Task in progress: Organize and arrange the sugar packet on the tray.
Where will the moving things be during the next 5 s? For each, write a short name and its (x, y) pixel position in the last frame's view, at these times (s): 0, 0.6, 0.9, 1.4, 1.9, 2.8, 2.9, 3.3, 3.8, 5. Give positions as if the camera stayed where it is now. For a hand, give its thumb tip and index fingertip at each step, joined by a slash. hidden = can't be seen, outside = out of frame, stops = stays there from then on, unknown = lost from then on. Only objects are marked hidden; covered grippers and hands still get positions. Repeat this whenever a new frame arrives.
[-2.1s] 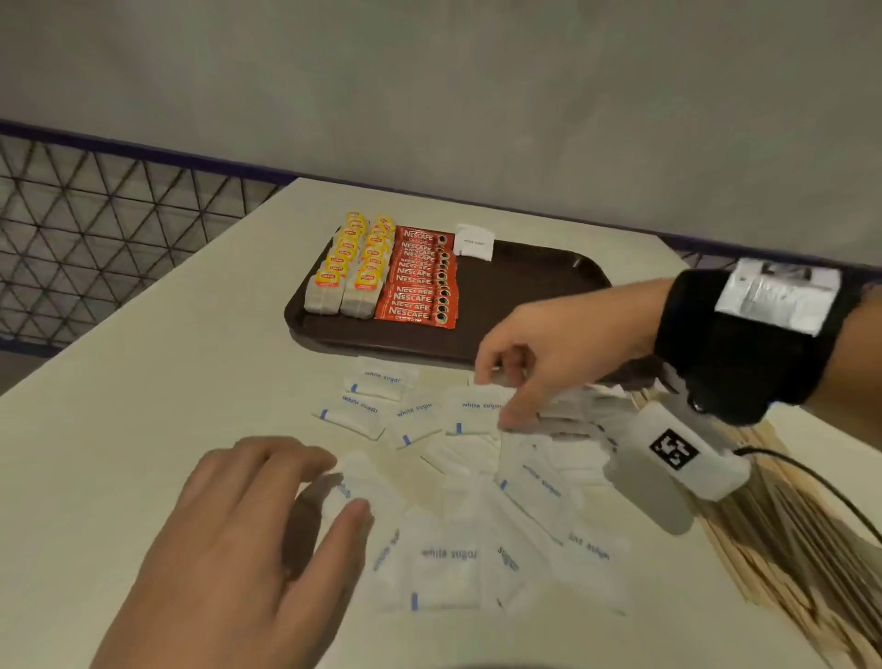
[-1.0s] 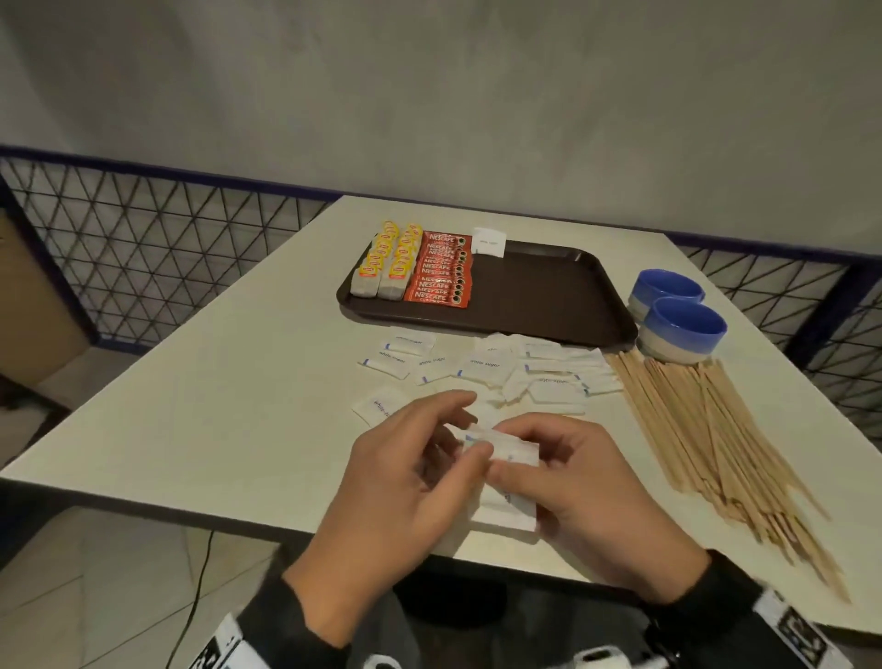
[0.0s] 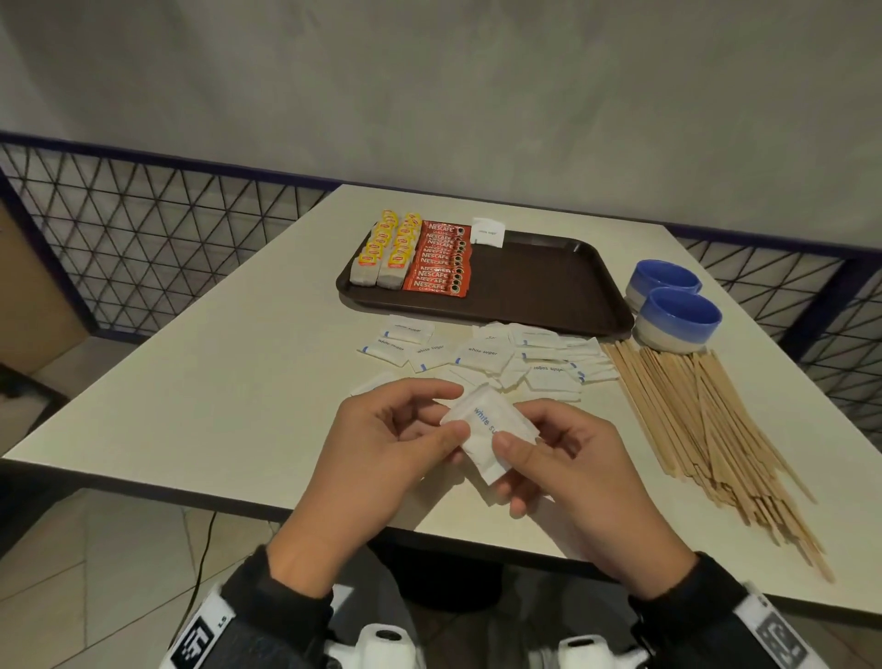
white sugar packet: (489, 430) (494, 434) (486, 448) (484, 456) (486, 457) hidden hidden hidden hidden (491, 238)
left hand: (460, 429)/(461, 396) (463, 428)/(471, 414) (466, 422)/(478, 424) (465, 430)/(470, 418) (467, 433)/(460, 431) unknown

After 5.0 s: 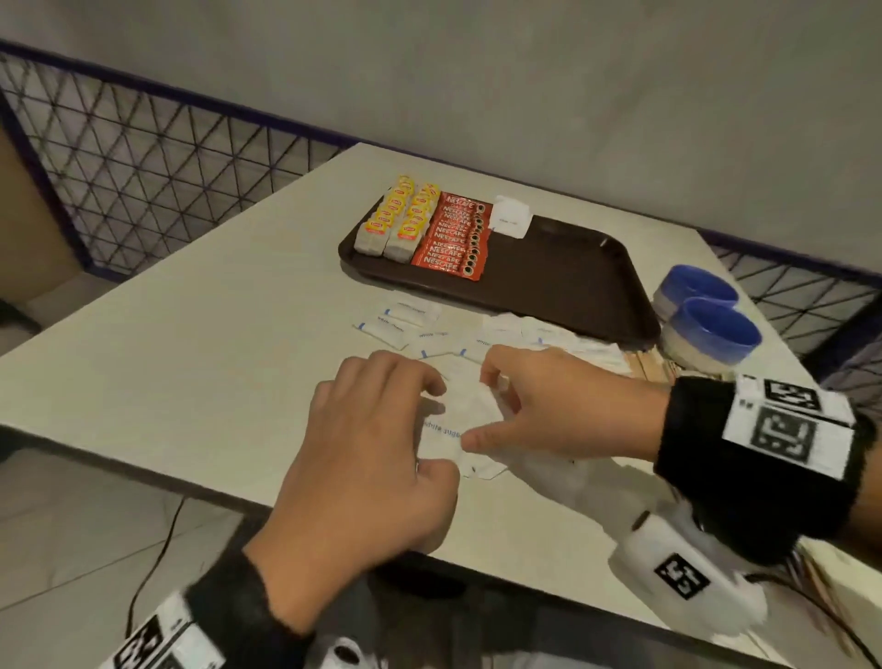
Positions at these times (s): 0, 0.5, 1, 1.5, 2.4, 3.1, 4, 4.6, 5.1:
white sugar packet: (446, 430) (467, 421) (437, 389) (482, 401) (514, 447) (526, 447) (532, 457) (525, 320) hidden
white sugar packet: hidden (512, 438) (559, 424) (565, 471) (517, 478) hidden hidden hidden hidden
left hand: (433, 468)/(440, 405) (487, 453)/(465, 395) (437, 407)/(410, 331) (481, 420)/(447, 344) (519, 458)/(525, 444) (482, 430)/(501, 396) (509, 460)/(508, 402) (462, 415)/(460, 375) unknown
right hand: (458, 442)/(487, 393) (497, 425)/(501, 404) (565, 421)/(557, 422) (579, 470)/(569, 450) (529, 459)/(527, 464) (552, 455)/(541, 449) (565, 442)/(554, 456) (540, 314)/(544, 318) unknown

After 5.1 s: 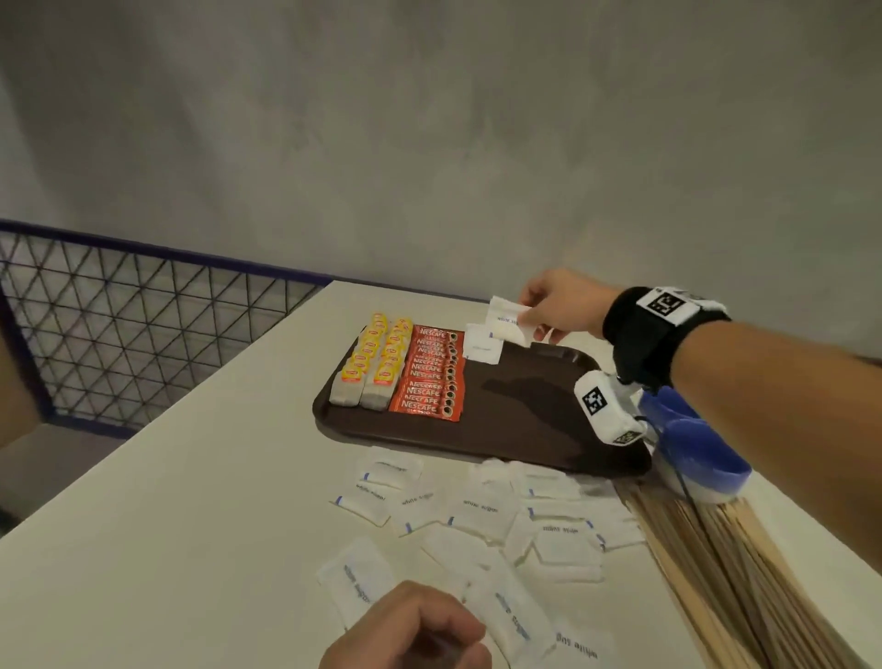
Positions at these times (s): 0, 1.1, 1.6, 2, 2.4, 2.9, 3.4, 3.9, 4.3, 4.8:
white sugar packet: (365, 499) (365, 499) (365, 499) (365, 487) (366, 479) (401, 347) (459, 327) (450, 320) (448, 327) (482, 327)

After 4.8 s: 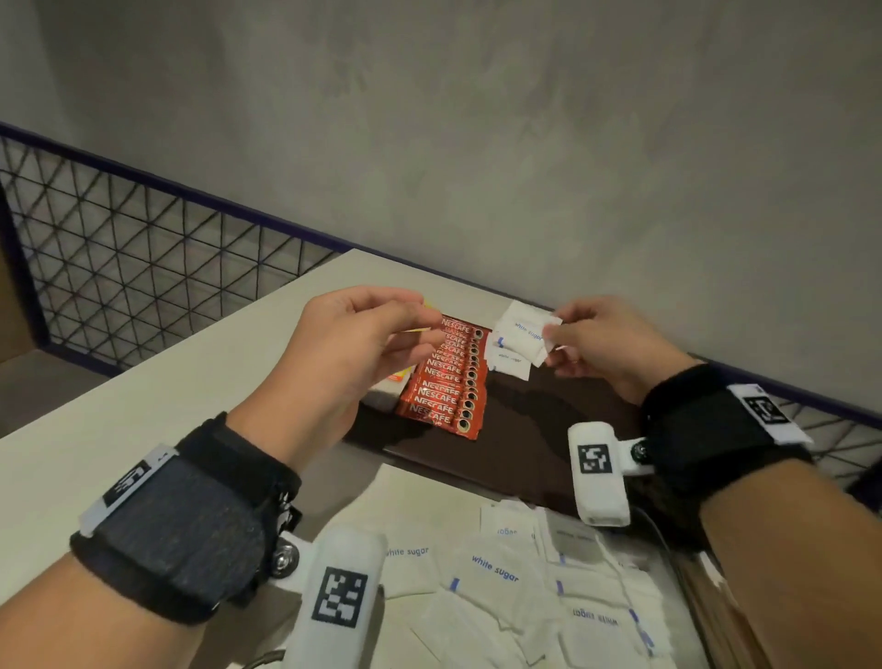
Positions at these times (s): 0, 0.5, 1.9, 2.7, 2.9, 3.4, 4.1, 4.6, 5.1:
white sugar packet: (525, 332) (520, 368) (494, 385) (494, 385) (494, 385) hidden hidden hidden hidden
white sugar packet: (407, 563) (407, 563) (407, 563) (396, 582) (396, 572) (491, 364) (497, 332) (485, 327) (484, 319)
left hand: (425, 310)/(422, 302) (389, 286)/(395, 285) (367, 272)/(373, 279) (359, 265)/(359, 271) (362, 265)/(363, 273) (446, 299)/(460, 341) (454, 350)/(468, 337) (462, 343)/(472, 327) (458, 329)/(468, 320)
right hand: (546, 337)/(546, 331) (533, 373)/(537, 368) (452, 597)/(380, 511) (372, 566)/(383, 490) (373, 618)/(402, 544) (469, 379)/(477, 358) (502, 332)/(500, 330) (505, 323)/(495, 322) (511, 342)/(495, 320)

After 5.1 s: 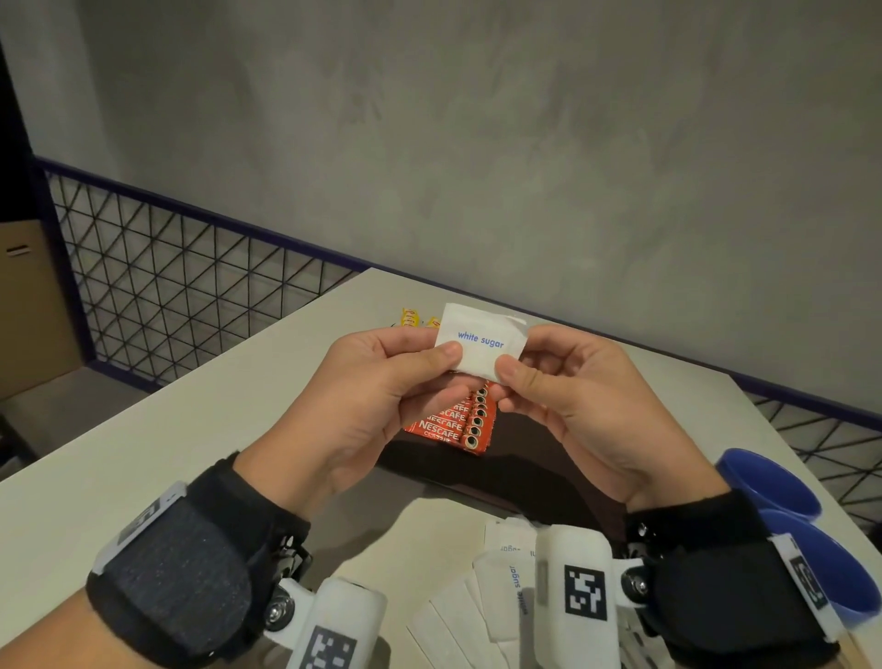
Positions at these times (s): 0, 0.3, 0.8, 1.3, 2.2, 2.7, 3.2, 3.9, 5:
white sugar packet: (481, 342) (491, 364) (530, 389) (527, 395) stops
white sugar packet: hidden hidden (503, 586) (503, 586) (503, 586) (503, 586) (477, 615) (541, 505) (591, 470)
left hand: (456, 352)/(467, 342) (466, 368)/(473, 357) (415, 316)/(424, 316) (407, 310)/(416, 310) (410, 314)/(419, 317) (401, 311)/(406, 318) (408, 314)/(414, 326) (538, 455)/(540, 468) (526, 471)/(543, 449)
right hand: (507, 365)/(493, 342) (499, 356)/(498, 360) (539, 390)/(544, 392) (528, 407)/(541, 387) (524, 406)/(542, 369) outside/(436, 543) (482, 651)/(442, 579) (560, 487)/(566, 440) (582, 472)/(588, 450)

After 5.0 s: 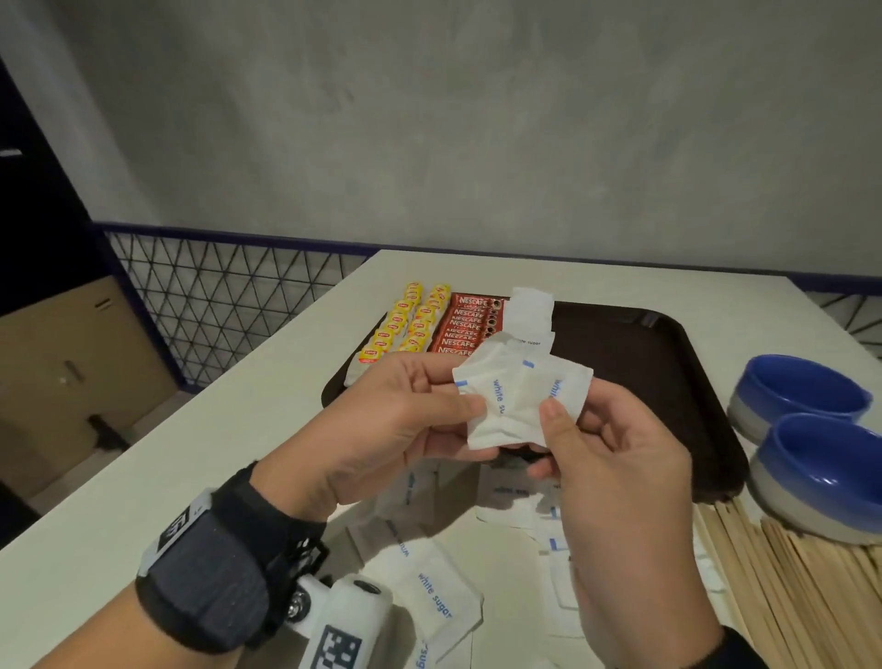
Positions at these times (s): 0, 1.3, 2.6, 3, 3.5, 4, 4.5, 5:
white sugar packet: (543, 399) (521, 389) (541, 309) (528, 357) (515, 360) (519, 350) (456, 358) (456, 358)
white sugar packet: (491, 393) (473, 358) (375, 292) (347, 283) (348, 286) (355, 287) (345, 284) (389, 300)
left hand: (488, 411)/(511, 388) (496, 387)/(506, 367) (378, 301)/(386, 297) (351, 291)/(356, 288) (350, 290)/(354, 282) (362, 294)/(364, 288) (342, 278)/(343, 288) (368, 288)/(390, 299)
right hand: (548, 404)/(549, 380) (537, 396)/(546, 357) (559, 325)/(567, 320) (553, 370)/(556, 362) (540, 373)/(541, 342) (524, 360)/(540, 318) (368, 467)/(394, 451) (387, 507)/(398, 497)

